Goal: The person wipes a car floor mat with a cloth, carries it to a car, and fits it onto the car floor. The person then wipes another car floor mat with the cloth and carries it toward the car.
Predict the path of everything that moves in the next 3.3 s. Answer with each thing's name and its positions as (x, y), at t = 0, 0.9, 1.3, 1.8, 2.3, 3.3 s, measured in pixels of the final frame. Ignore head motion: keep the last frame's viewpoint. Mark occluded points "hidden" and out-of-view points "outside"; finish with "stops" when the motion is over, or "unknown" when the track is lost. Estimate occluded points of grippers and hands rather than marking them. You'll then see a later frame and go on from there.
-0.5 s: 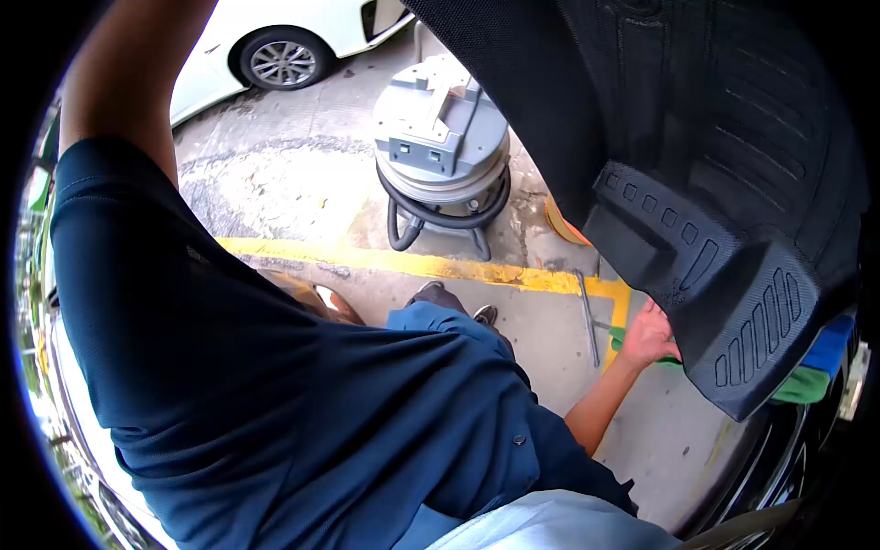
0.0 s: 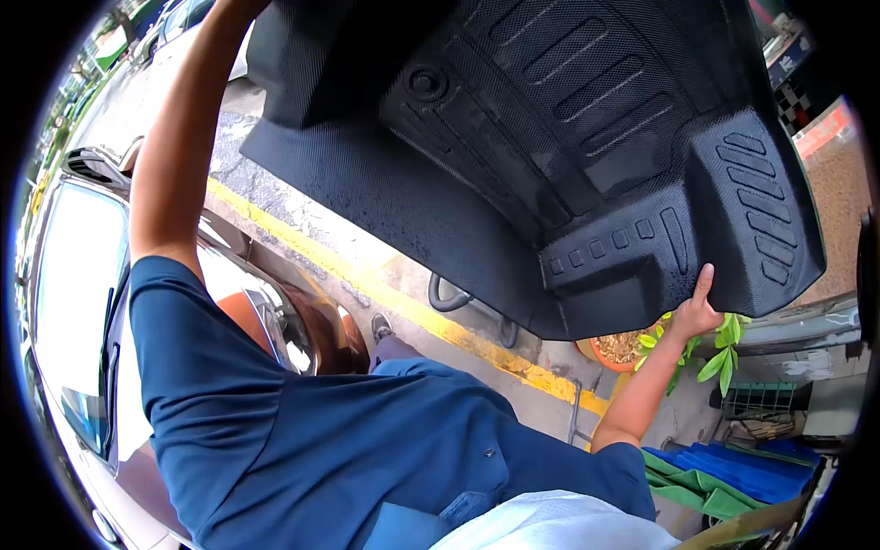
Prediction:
black molded car floor mat: hidden (589, 11) (622, 9) (636, 37) (646, 37) outside

